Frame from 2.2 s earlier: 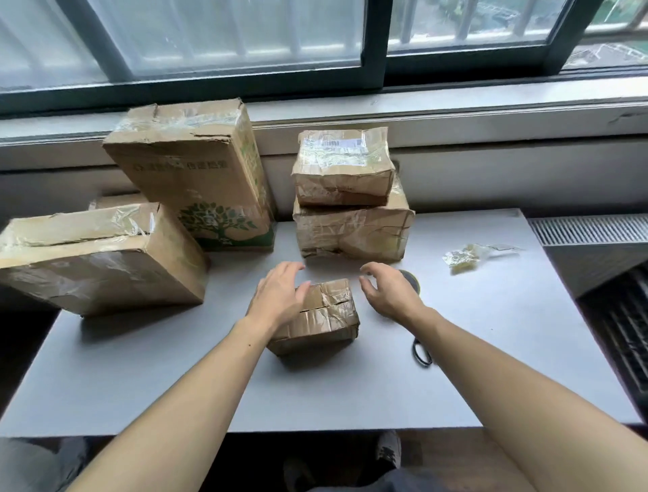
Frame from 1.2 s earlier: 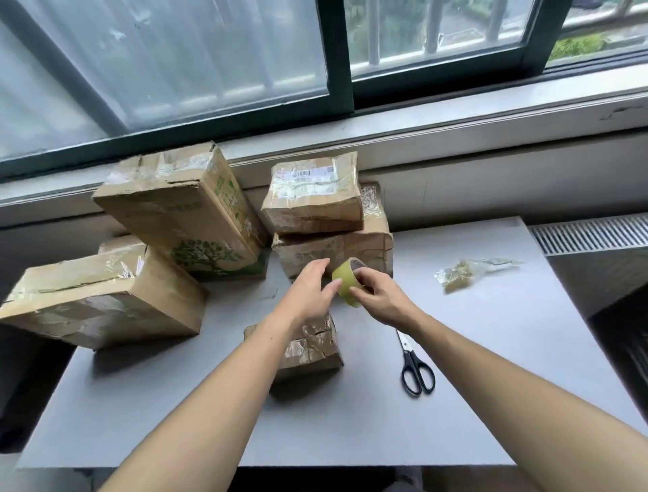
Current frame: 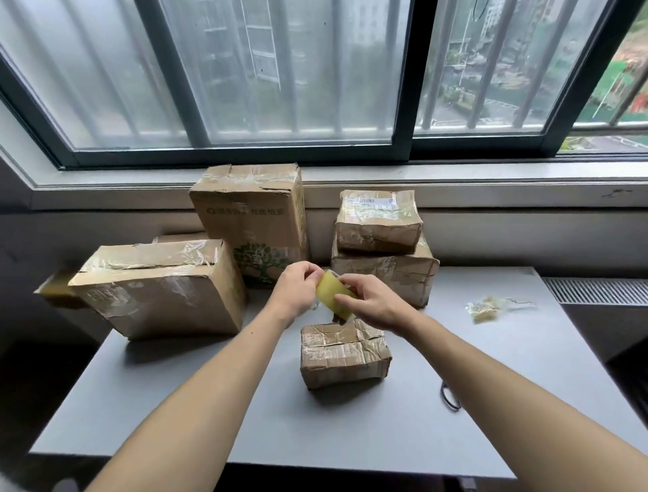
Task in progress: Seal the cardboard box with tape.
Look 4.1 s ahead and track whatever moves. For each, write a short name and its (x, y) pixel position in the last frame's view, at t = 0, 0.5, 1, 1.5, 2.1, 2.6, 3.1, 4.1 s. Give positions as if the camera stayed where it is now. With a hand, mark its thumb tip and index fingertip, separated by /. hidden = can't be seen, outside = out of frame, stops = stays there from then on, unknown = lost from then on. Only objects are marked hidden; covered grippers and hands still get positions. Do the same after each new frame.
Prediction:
roll of yellowish packing tape: (335, 294) (358, 296) (333, 324) (345, 328) (351, 334) (349, 332) (355, 330) (392, 324)
left hand: (318, 268)/(322, 276) (317, 260)/(317, 275) (284, 308)/(286, 318) (270, 342)/(273, 349) (306, 348)/(306, 354) (335, 313)/(327, 304) (347, 368)/(337, 320) (339, 366)/(335, 321)
right hand: (336, 299)/(329, 297) (338, 285)/(367, 305) (320, 313)/(349, 326) (317, 318)/(343, 321) (328, 325)/(358, 331) (333, 320)/(361, 328) (344, 309)/(366, 324) (385, 294)/(407, 310)

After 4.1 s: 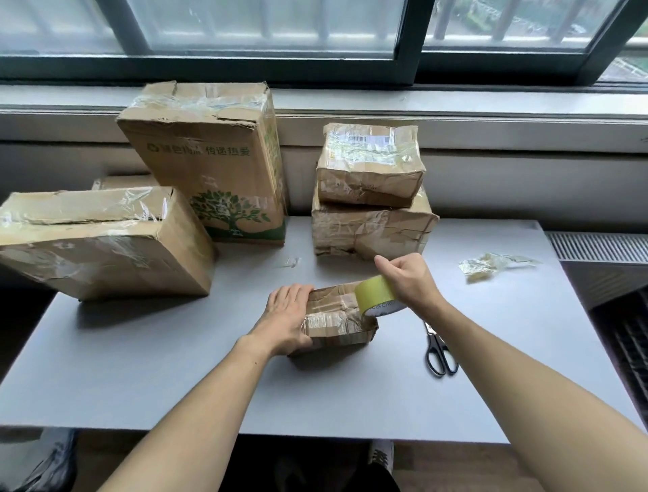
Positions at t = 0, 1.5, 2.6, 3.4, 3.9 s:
roll of yellowish packing tape: (380, 296) (399, 303) (389, 307) (386, 292) (388, 296)
left hand: (318, 336)/(314, 286) (315, 337)/(313, 286) (364, 341)/(351, 274) (357, 329)/(350, 277) (358, 331)/(334, 312)
right hand: (373, 258)/(398, 280) (319, 310)/(336, 289) (377, 294)/(398, 308) (366, 280)/(392, 290) (366, 283)/(399, 291)

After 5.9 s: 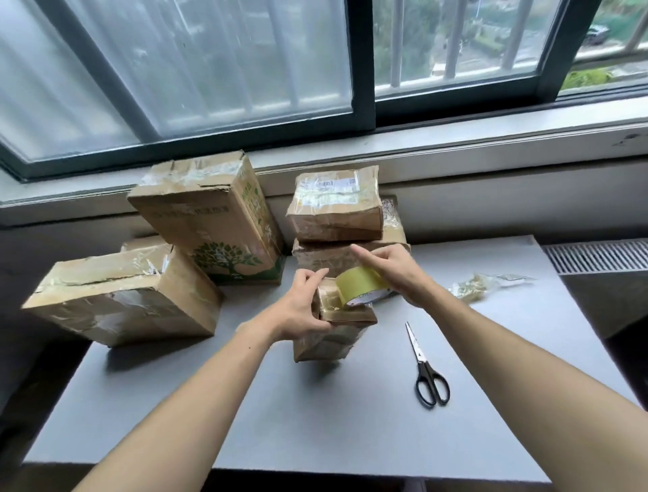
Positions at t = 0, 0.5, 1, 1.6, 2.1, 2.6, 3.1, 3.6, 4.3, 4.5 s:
small taped cardboard box: (332, 325) (315, 334) (319, 327) (319, 323) (321, 329) (339, 336) (327, 349) (328, 342) stops
roll of yellowish packing tape: (362, 285) (303, 295) (333, 288) (351, 319) (353, 315) (336, 310) (309, 326) (343, 326) (344, 322) (358, 320)
left hand: (334, 326)/(325, 269) (319, 340)/(304, 294) (318, 330)/(303, 288) (313, 332)/(302, 287) (353, 329)/(350, 281) (319, 349)/(311, 291) (318, 365)/(304, 304) (313, 357)/(306, 319) (350, 366)/(327, 294) (351, 367)/(329, 295)
right hand: (349, 247)/(368, 273) (293, 261)/(310, 283) (315, 255)/(341, 276) (342, 290)/(352, 312) (349, 287)/(357, 313) (313, 282)/(345, 294) (296, 303)/(327, 316) (326, 299)/(352, 318) (336, 288)/(360, 318) (344, 286)/(368, 308)

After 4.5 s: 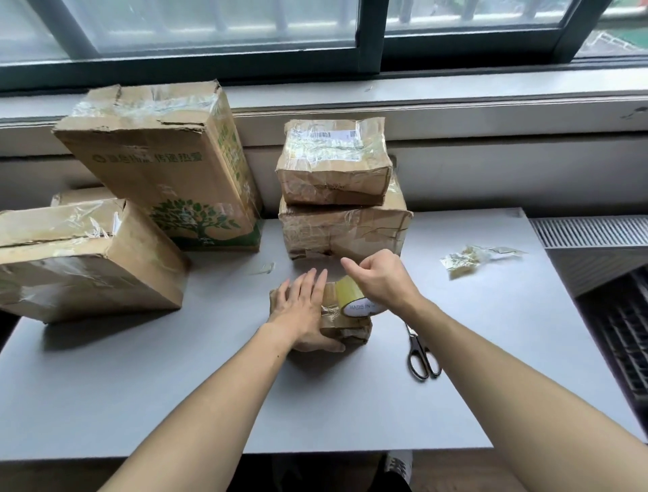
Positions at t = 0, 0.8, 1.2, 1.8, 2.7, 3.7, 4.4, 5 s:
small taped cardboard box: (322, 317) (321, 316) (320, 312) (322, 312) (319, 302) (310, 294) (311, 313) (311, 313)
roll of yellowish packing tape: (359, 296) (382, 290) (390, 299) (374, 285) (347, 261) (353, 287) (362, 293) (364, 294)
black-handled scissors: (418, 350) (418, 350) (418, 350) (418, 350) (418, 350) (418, 350) (418, 350) (416, 335)
left hand: (346, 345)/(321, 266) (372, 340)/(354, 266) (371, 338)/(354, 272) (371, 339)/(352, 275) (318, 316)/(293, 241) (315, 311)/(297, 258) (371, 297)/(366, 274) (373, 300)/(366, 274)
right hand: (343, 258)/(372, 283) (374, 252)/(398, 275) (386, 266)/(407, 279) (378, 280)/(376, 292) (347, 216)/(353, 234) (355, 251)/(371, 282) (398, 275)/(394, 283) (426, 347)/(430, 338)

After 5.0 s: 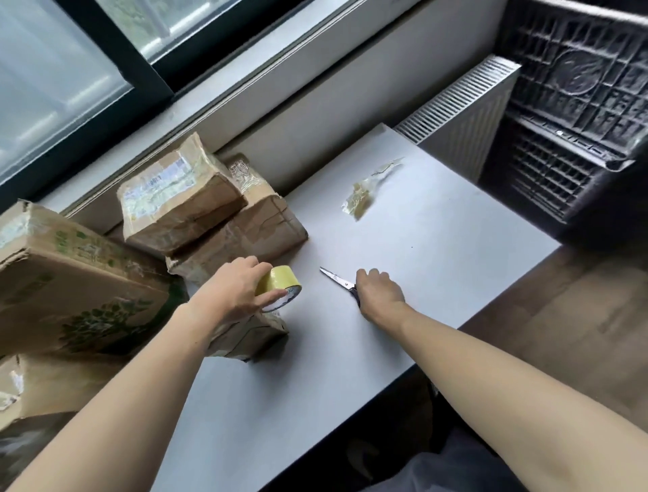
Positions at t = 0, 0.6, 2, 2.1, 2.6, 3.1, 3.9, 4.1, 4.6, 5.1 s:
small taped cardboard box: (248, 333) (248, 333) (240, 343) (245, 344) (245, 350) (226, 347) (236, 329) stops
roll of yellowish packing tape: (277, 287) (270, 286) (250, 273) (249, 268) (223, 267) (215, 262) (233, 251) (234, 251) (244, 251) (215, 240)
black-handled scissors: (350, 287) (309, 274) (284, 259) (289, 270) (298, 277) (280, 286) (270, 294) (271, 292) (273, 294) (267, 295)
left hand: (285, 288)/(272, 269) (264, 285)/(251, 278) (220, 271)/(229, 278) (222, 271)/(230, 277) (200, 274)/(210, 276) (193, 275)/(200, 275) (206, 262)/(215, 260) (209, 261)/(217, 260) (217, 261)/(226, 262) (192, 256)/(199, 254)
right hand: (364, 291)/(365, 281) (307, 289)/(313, 288) (274, 283)/(289, 266) (278, 288)/(294, 269) (290, 293)/(301, 278) (276, 306)/(291, 284) (259, 310)/(279, 293) (262, 312)/(281, 294) (258, 314)/(284, 298) (247, 314)/(282, 305)

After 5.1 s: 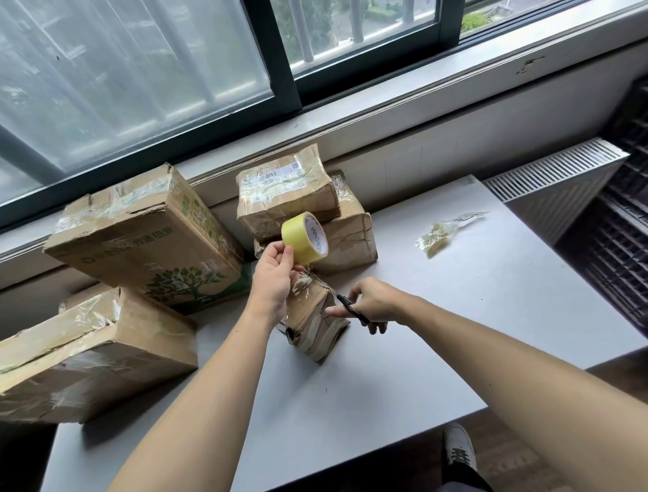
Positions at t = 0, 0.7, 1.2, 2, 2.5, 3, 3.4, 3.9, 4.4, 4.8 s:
small taped cardboard box: (313, 320) (313, 320) (313, 320) (313, 320) (304, 319) (296, 317) (292, 320) (313, 345) stops
roll of yellowish packing tape: (305, 238) (352, 251) (394, 282) (407, 291) stops
black-handled scissors: (342, 301) (392, 297) (403, 308) stops
left hand: (290, 246)/(297, 247) (339, 258)/(343, 260) (389, 289)/(390, 291) (323, 273)/(324, 261) (289, 297)/(293, 320) (280, 298)/(277, 312) (276, 300)/(272, 319) (294, 318)/(303, 319) (307, 331)/(283, 358) (296, 347)/(284, 364)
right hand: (324, 312)/(353, 314) (406, 304)/(404, 306) (427, 288)/(423, 273) (356, 272)/(349, 272) (293, 294)/(309, 305) (301, 288)/(308, 304) (297, 287)/(313, 306) (332, 284)/(344, 306) (311, 337)/(343, 317) (330, 317)/(347, 319)

